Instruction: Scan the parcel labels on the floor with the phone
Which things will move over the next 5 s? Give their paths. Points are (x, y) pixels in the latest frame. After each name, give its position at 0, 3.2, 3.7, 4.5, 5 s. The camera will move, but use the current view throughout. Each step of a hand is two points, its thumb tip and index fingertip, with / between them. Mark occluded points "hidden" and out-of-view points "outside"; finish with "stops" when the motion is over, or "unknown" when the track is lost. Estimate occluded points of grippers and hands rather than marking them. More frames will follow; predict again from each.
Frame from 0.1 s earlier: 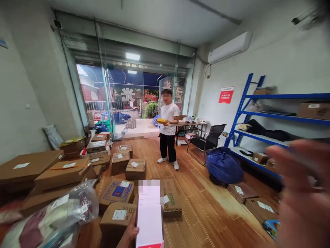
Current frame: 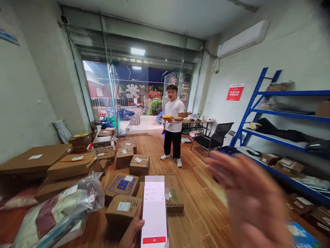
black smartphone: (155, 212) (163, 221) (161, 227) (157, 224) (157, 224)
right hand: (238, 217)/(225, 162) (169, 194)/(166, 191) (167, 196)/(165, 190) (161, 234)/(157, 204) (166, 234)/(155, 203)

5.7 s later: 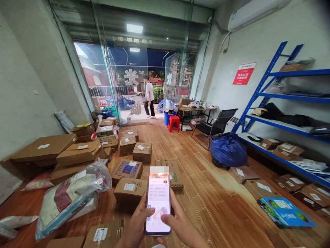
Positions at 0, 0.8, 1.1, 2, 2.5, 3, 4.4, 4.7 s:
left hand: (155, 207)/(149, 188) (155, 228)/(146, 186) (152, 228)/(151, 188) (153, 230)/(149, 188) (152, 229)/(150, 188) (153, 218)/(150, 189) (146, 223)/(151, 195) (143, 219)/(150, 194)
right hand: (162, 218)/(159, 188) (159, 202)/(159, 184) (168, 184)/(161, 188) (167, 183)/(161, 188) (170, 184)/(161, 188) (166, 187)/(159, 187) (160, 179)/(161, 176) (160, 176)/(158, 175)

